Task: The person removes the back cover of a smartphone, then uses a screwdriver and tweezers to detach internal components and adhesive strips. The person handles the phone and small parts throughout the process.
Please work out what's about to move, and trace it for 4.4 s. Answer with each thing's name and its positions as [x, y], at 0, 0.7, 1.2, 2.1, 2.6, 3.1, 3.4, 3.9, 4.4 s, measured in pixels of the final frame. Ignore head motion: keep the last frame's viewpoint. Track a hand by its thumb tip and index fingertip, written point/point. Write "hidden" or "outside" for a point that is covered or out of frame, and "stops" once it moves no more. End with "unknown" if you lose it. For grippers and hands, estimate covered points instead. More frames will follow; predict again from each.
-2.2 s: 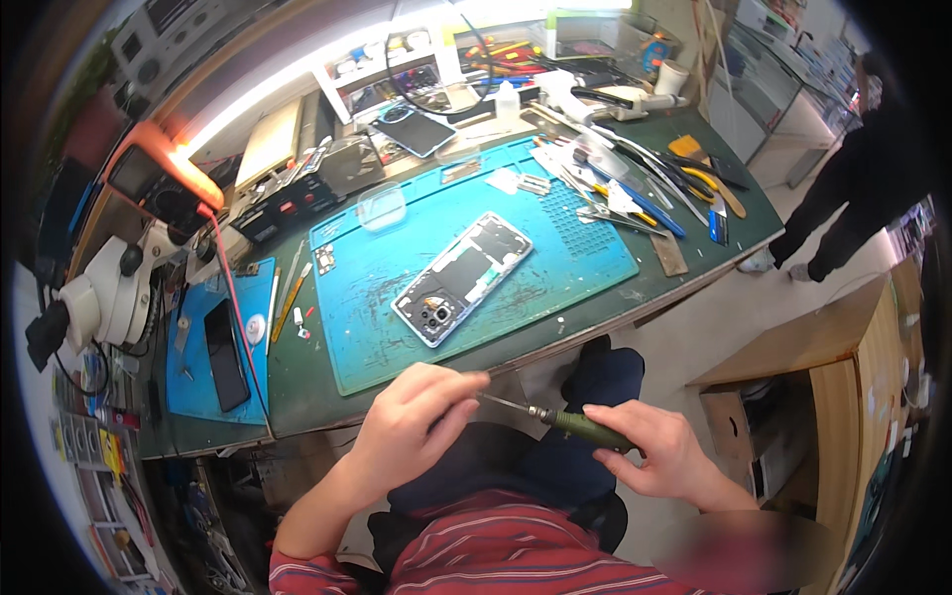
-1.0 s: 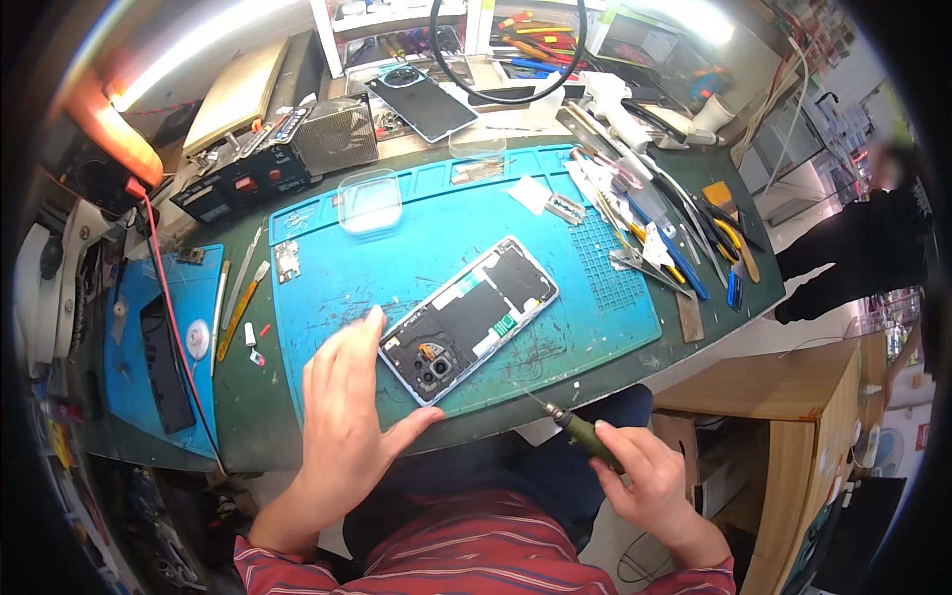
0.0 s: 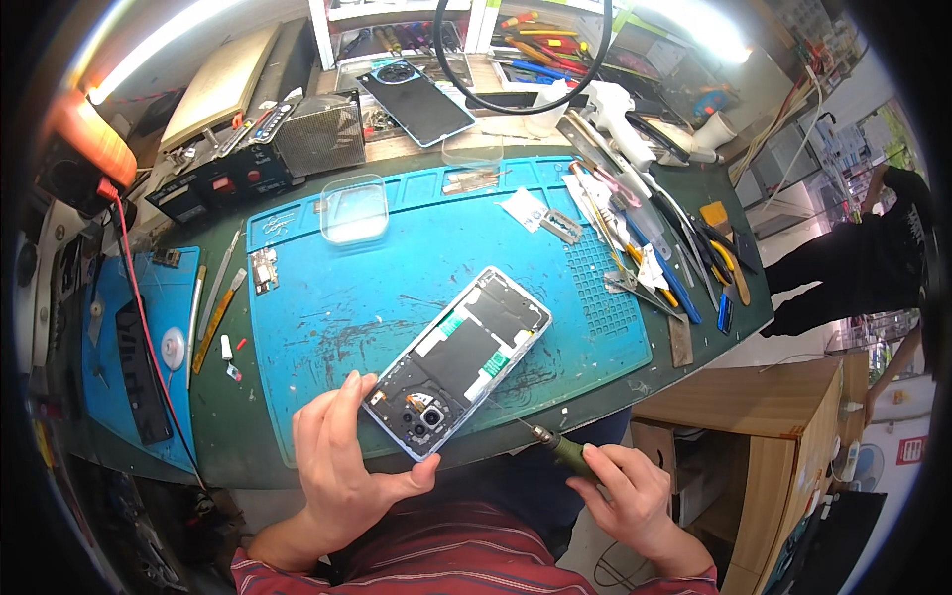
green electric rotary screwdriver tool: [571, 455] [567, 458] [554, 464] [543, 474] [548, 468] [541, 510] [479, 549] [132, 461] [108, 308]
left hand: [437, 451]/[356, 375] [437, 450]/[353, 375] [437, 450]/[353, 375] [437, 450]/[352, 373] [440, 450]/[353, 374] [431, 497]/[432, 477] [351, 537]/[351, 540] [118, 509]/[124, 504] [109, 533]/[111, 525]
right hand: [583, 477]/[579, 449] [586, 477]/[576, 452] [581, 482]/[567, 461] [570, 489]/[553, 471] [571, 484]/[559, 464] [562, 512]/[547, 501] [537, 540]/[494, 539] [152, 493]/[130, 440] [101, 363]/[99, 354]

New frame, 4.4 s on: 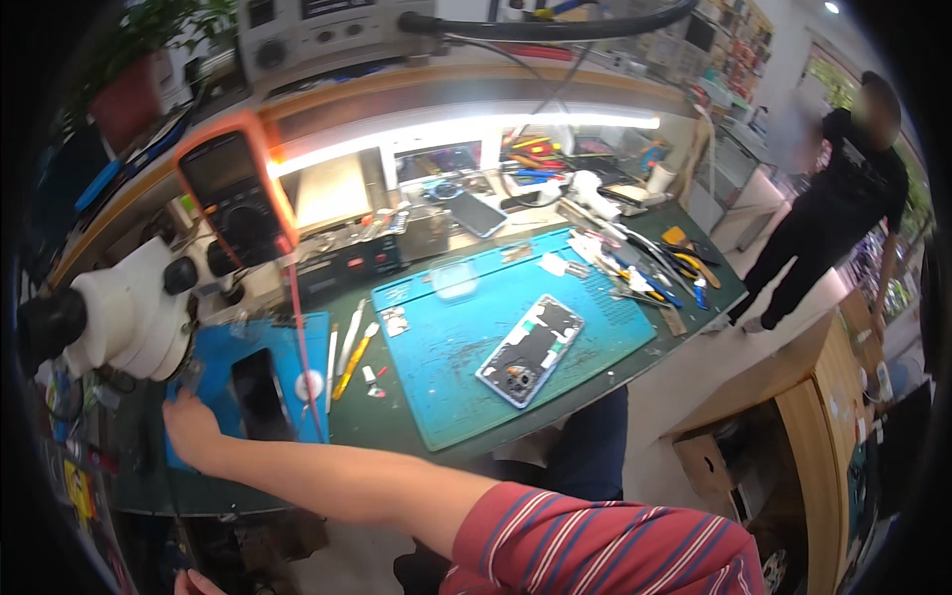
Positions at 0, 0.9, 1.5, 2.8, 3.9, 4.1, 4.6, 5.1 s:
opened smartphone with light blue frame: [530, 350] [525, 344] [513, 353] [509, 383] [507, 386] [490, 377] [511, 343] [515, 339]
green electric rotary screwdriver tool: [187, 384] [195, 425] stops
silver metal tweezers: hidden [620, 291] [626, 275] [581, 319] [578, 328] [527, 354] [609, 328] [608, 362]
left hand: [187, 576]/[188, 572] [525, 368]/[492, 330] [503, 334]/[490, 343] [491, 428]/[472, 355] [489, 430]/[478, 361] [486, 423]/[475, 348] [496, 341]/[495, 328] [505, 401]/[480, 330]
right hand: [180, 431]/[178, 423] [635, 303]/[626, 287] [638, 289]/[628, 276] [557, 338]/[541, 324] [549, 349]/[531, 328] [498, 375]/[498, 358] [567, 326]/[559, 321] [582, 381]/[571, 351]

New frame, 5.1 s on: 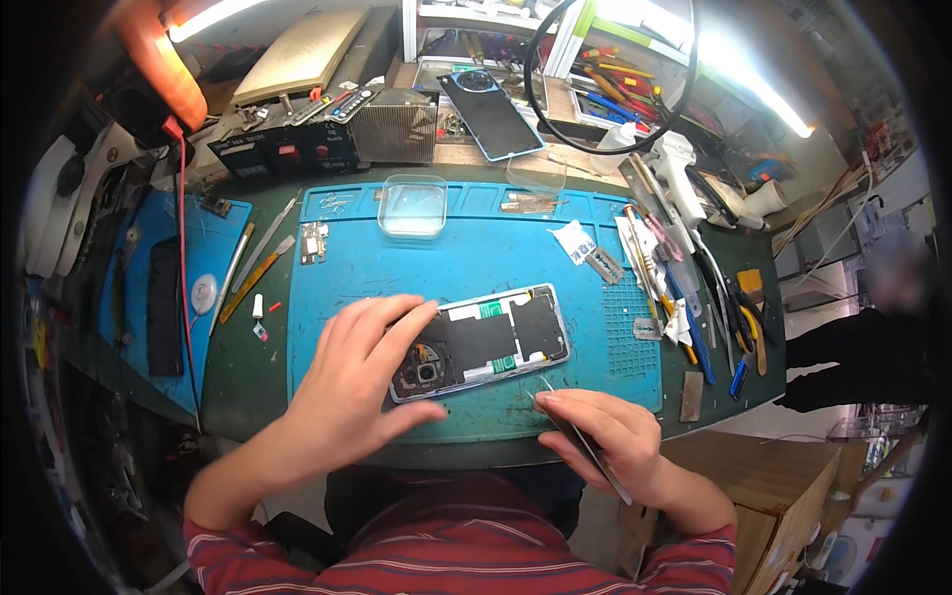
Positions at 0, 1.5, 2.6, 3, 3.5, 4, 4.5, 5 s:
silver metal tweezers: [586, 442] [627, 348] stops
gold-handled scalpel knife: [649, 300] [671, 347] [729, 313] [747, 301] [637, 451] [537, 440] [531, 436] [510, 438]
left hand: [432, 410]/[436, 307] [396, 412]/[385, 310] [401, 410]/[391, 311] [405, 415]/[410, 308] [400, 412]/[408, 308] [408, 420]/[404, 315] stops
right hand: [543, 435]/[548, 399] [677, 331]/[683, 329] [672, 296]/[683, 295] [748, 280]/[741, 257] [583, 435]/[576, 399] [503, 460]/[489, 426] [512, 436]/[494, 422] [494, 443]/[473, 423]

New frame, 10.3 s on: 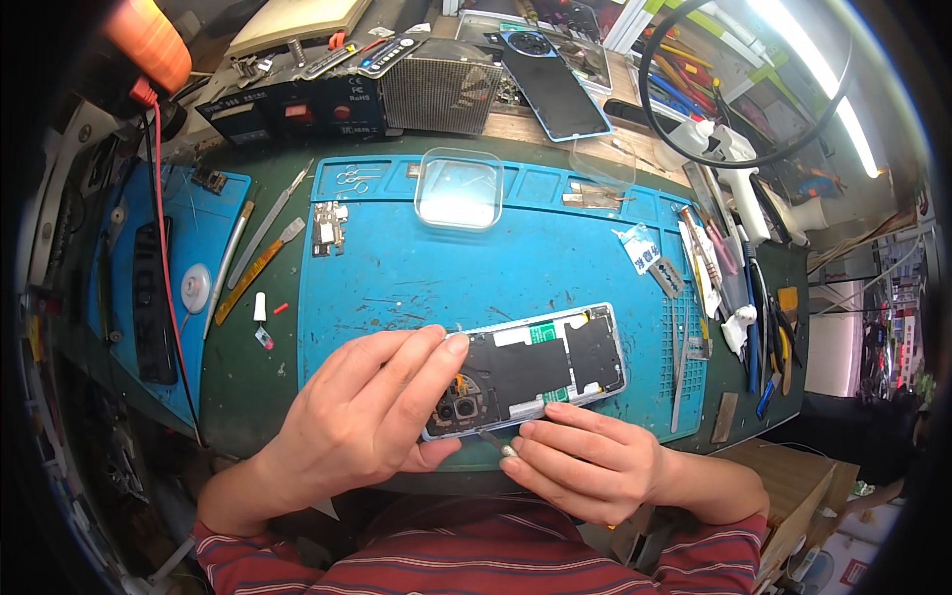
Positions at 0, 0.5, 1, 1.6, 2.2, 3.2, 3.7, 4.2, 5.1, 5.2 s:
silver metal tweezers: [680, 376] [680, 376] [680, 376] [680, 376] [680, 376] [680, 376] [680, 376] [680, 376] [690, 373] [692, 394]
gold-handled scalpel knife: [546, 477] [573, 478] [579, 471] [597, 473] [571, 468] [568, 470] [571, 470] [592, 486] [698, 292] [698, 292]
right hand: [539, 474]/[517, 455] [545, 468]/[530, 453] [555, 455]/[542, 444] [556, 464]/[541, 441] [558, 461]/[537, 441] [555, 466]/[531, 446] [560, 459]/[534, 440] [580, 460]/[567, 447] [695, 357]/[693, 316] [701, 365]/[694, 333]

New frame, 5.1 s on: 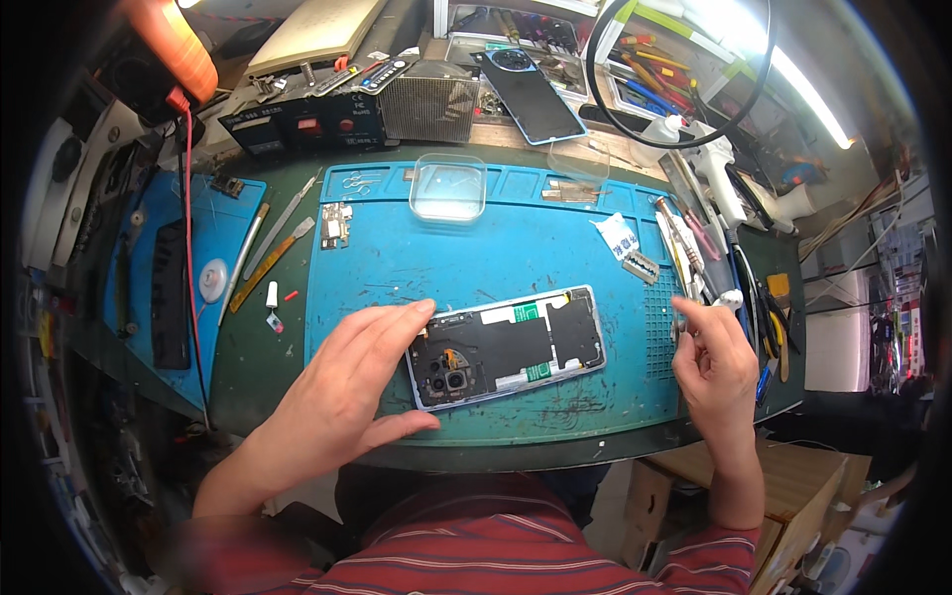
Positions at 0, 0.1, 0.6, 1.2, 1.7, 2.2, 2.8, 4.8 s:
silver metal tweezers: [680, 357] [684, 378] [663, 370] [662, 359] stops
gold-handled scalpel knife: [677, 275] [677, 275] [677, 275] [689, 296] [691, 300] [690, 297] [688, 295] [592, 447]
left hand: [424, 428]/[436, 308] [425, 428]/[438, 307] [427, 427]/[439, 301] [425, 426]/[443, 308] [425, 407]/[445, 302] [433, 412]/[440, 299] stops
right hand: [683, 342]/[677, 300] [691, 350]/[679, 317] [687, 353]/[669, 321] [697, 328]/[703, 300] [700, 328]/[704, 302] [700, 328]/[705, 300] [661, 371]/[653, 335] [546, 438]/[540, 420]

